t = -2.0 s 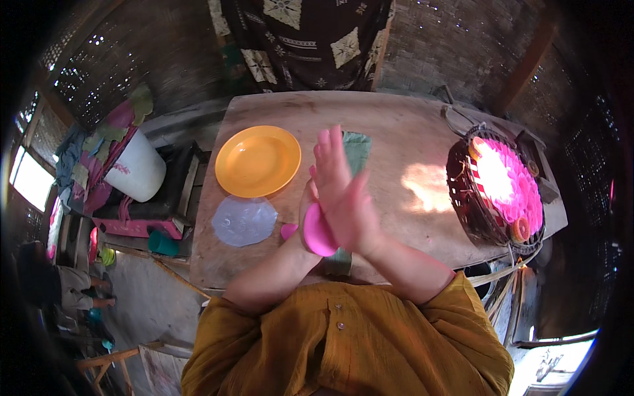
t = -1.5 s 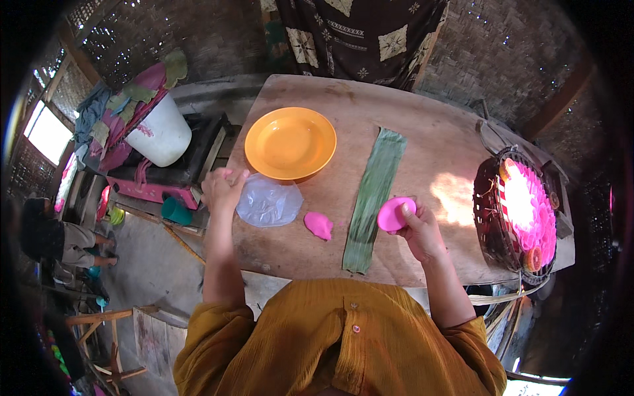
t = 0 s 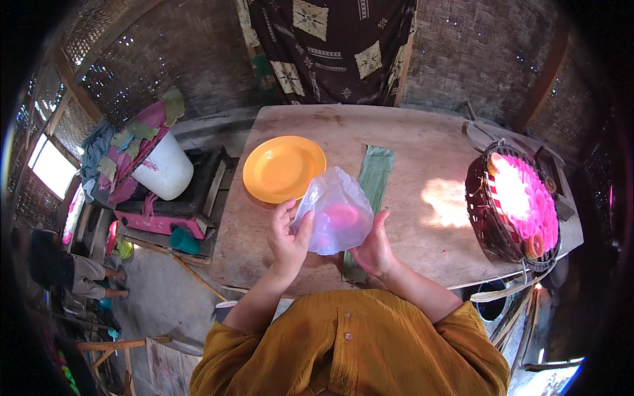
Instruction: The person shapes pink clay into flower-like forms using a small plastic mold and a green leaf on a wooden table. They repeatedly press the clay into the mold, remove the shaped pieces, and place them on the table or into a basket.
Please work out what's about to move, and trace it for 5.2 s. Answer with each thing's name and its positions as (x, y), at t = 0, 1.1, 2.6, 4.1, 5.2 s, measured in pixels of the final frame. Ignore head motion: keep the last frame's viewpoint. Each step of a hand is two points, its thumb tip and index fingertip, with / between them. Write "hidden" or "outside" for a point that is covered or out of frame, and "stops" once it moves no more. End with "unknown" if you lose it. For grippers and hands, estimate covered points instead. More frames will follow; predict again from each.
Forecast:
translucent round plastic sheet: (334, 210) (349, 238) (353, 219) (376, 237) (375, 249)
pink clay piece, large ribbed petal: (341, 216) (364, 234) (373, 231) (401, 218) (383, 200)
left hand: (311, 215)/(291, 199) (356, 284)/(369, 277) (353, 290)/(372, 281) (360, 219)/(352, 176) (368, 210)/(361, 200)
right hand: (385, 208)/(338, 204) (360, 243)/(371, 223) (360, 233)/(371, 213) (395, 192)/(402, 197) (371, 239)/(383, 191)

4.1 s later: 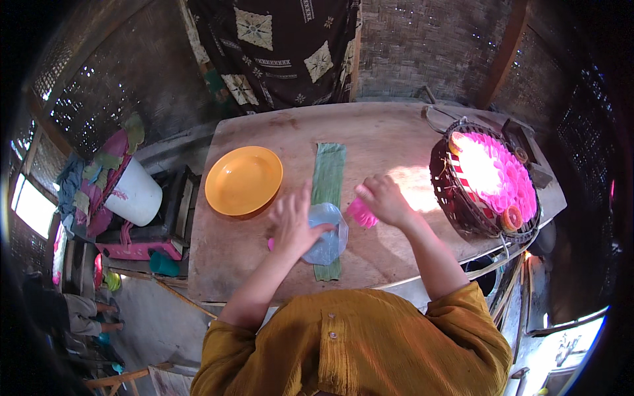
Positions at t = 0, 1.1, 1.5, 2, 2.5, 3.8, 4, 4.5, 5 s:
pink clay piece, large ribbed petal: (363, 212) (340, 197) (338, 201) (327, 237) (339, 237) (331, 213) (335, 216) (337, 216) (341, 227)
left hand: (323, 219)/(306, 178) (326, 209)/(320, 200) (326, 213)/(320, 201) (315, 185)/(337, 207) (321, 200)/(337, 223) (299, 195)/(325, 200) (302, 199)/(326, 202) (304, 200)/(324, 207) (329, 215)/(336, 213)
right hand: (352, 188)/(362, 191) (329, 238)/(337, 188) (354, 216)/(336, 192) (377, 224)/(332, 193) (328, 225)/(342, 188) (356, 211)/(347, 209) (357, 208)/(348, 209) (354, 211)/(353, 203) (350, 217)/(349, 207)

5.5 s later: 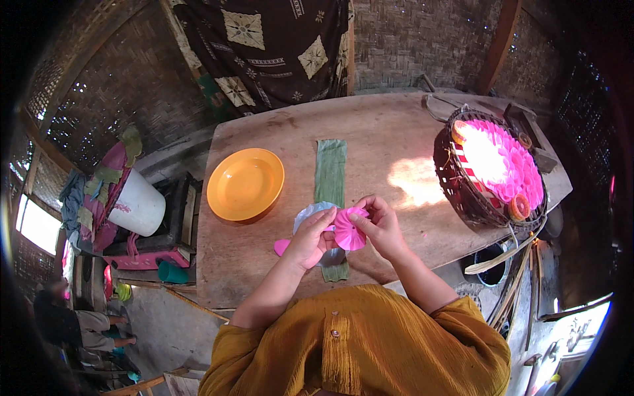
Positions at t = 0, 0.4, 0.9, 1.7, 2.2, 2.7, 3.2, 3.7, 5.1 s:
translucent round plastic sheet: (319, 230) (319, 230) (319, 230) (319, 230) (320, 233) (308, 222) (309, 220) (292, 241) (309, 222)
pink clay piece, large ribbed petal: (350, 228) (344, 228) (384, 174) (397, 171) stops
pink clay piece, small ribbed petal: hidden hidden (320, 226) (315, 226) (359, 204) (335, 224) (338, 223) (324, 221) (331, 230)
left hand: (328, 207)/(342, 212) (325, 204)/(337, 206) (291, 195)/(289, 184) (313, 240)/(291, 223) (316, 219)/(311, 214) (299, 213)/(293, 205) (271, 243)/(257, 226) (303, 212)/(304, 211) (329, 291)/(340, 282)
right hand: (352, 215)/(355, 207) (349, 221)/(349, 196) (386, 165)/(391, 150) (326, 224)/(328, 213) (355, 205)/(359, 198) (334, 223)/(334, 217) (339, 221)/(338, 216) (328, 233)/(328, 220) (334, 237)/(343, 214)

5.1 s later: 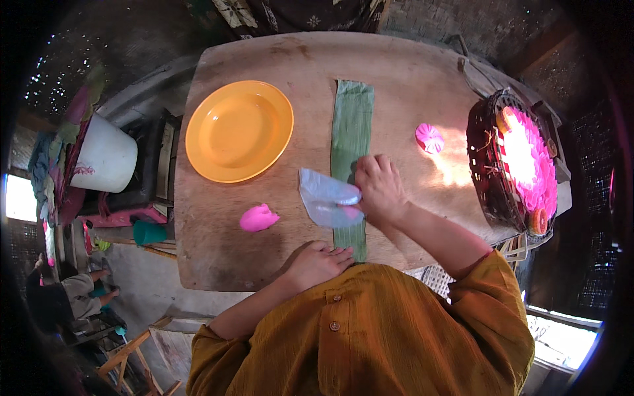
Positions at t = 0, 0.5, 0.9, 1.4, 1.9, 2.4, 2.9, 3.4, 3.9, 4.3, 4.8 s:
translucent round plastic sheet: (330, 198) (338, 122) (343, 119) (387, 230) (350, 219) (366, 244) stops
pink clay piece, small ribbed petal: (352, 205) (366, 131) (357, 144) (395, 193) (400, 193) (373, 202) (359, 202) (359, 202) (376, 183) (365, 189) (357, 201)
left hand: (334, 268)/(346, 257) (332, 258)/(344, 252) (342, 248)/(344, 234) (353, 214)/(322, 172) (310, 198)/(301, 158) (368, 201)/(365, 185) (357, 201)/(350, 183) (357, 203)/(347, 189) (340, 190)/(321, 172) (331, 178)/(347, 174) (360, 201)/(354, 185)
right hand: (346, 205)/(360, 177) (350, 119)/(368, 108) (347, 125)/(355, 123) (387, 182)/(404, 184) (408, 165)/(401, 178) (424, 161)/(372, 177) (390, 180)/(362, 188) (364, 200)/(357, 193) (394, 178)/(380, 175) (388, 186)/(373, 181) (371, 202)/(372, 196)

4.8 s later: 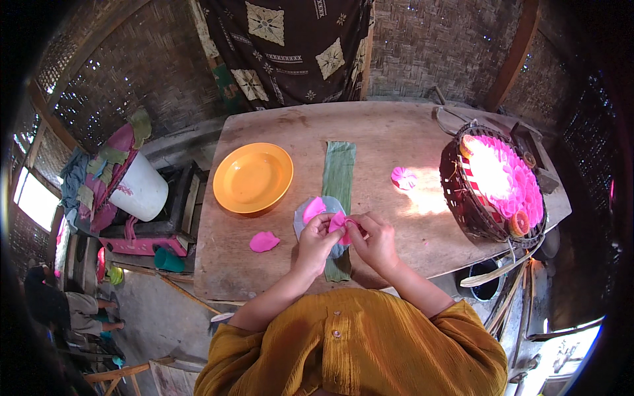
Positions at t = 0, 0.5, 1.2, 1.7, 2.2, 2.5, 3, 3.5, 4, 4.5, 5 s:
pink clay piece, large ribbed petal: (404, 178) (404, 178) (404, 178) (404, 178) (404, 178) (402, 179) (350, 177) (315, 242) (318, 242) (312, 237) (329, 239)
pink clay piece, small ribbed petal: (340, 227) (346, 237) (341, 234) (336, 222) (411, 161) (425, 158) (379, 145) (325, 232) (329, 235) (325, 232) hidden
left hand: (342, 227)/(338, 216) (343, 235)/(344, 222) (341, 233)/(338, 217) (303, 209)/(329, 209) (294, 205)/(329, 198) (300, 204)/(333, 199) (300, 196)/(325, 190) (287, 195)/(312, 184) (279, 197)/(300, 187) (278, 192)/(299, 179) (293, 199)/(303, 174)
right hand: (349, 225)/(350, 221) (349, 230)/(348, 207) (350, 225)/(349, 201) (333, 240)/(336, 221) (406, 174)/(407, 167) (414, 179)/(426, 160) (367, 168)/(371, 149) (341, 247)/(325, 232) (333, 256)/(315, 242) (342, 254)/(319, 246) (332, 238)/(331, 211)

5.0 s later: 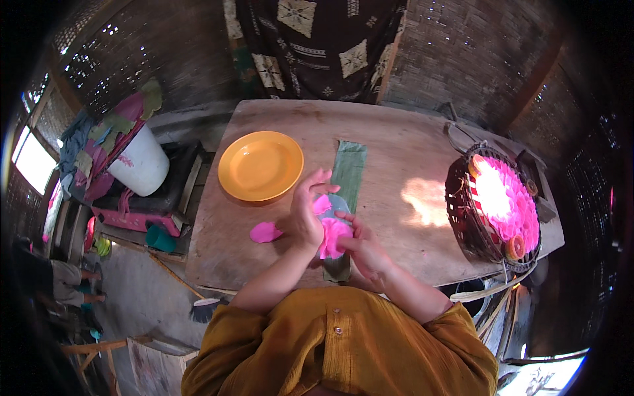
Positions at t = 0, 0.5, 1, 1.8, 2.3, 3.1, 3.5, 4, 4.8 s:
pink clay piece, large ribbed petal: (333, 239) (407, 186) stops
pink clay lump: (265, 233) (267, 233) (270, 234) (312, 226) (314, 233) (209, 232) stops
small pink clay scrap: (322, 205) (322, 205) (318, 206) (324, 213) (338, 205) (252, 228) stops
left hand: (305, 193)/(318, 169) (277, 221)/(288, 204) (272, 241)/(268, 223) (315, 226)/(309, 215) (323, 236)/(310, 223) (199, 223)/(215, 226) (206, 230)/(223, 236) (188, 229)/(214, 231) (174, 228)/(203, 217)
right hand: (336, 237)/(337, 210) (409, 176)/(421, 165) (336, 204)/(329, 195) (311, 210)/(313, 207) (359, 173)/(337, 198) (270, 187)/(282, 158) (266, 173)/(283, 150) (286, 151)/(273, 165) (259, 202)/(264, 177)

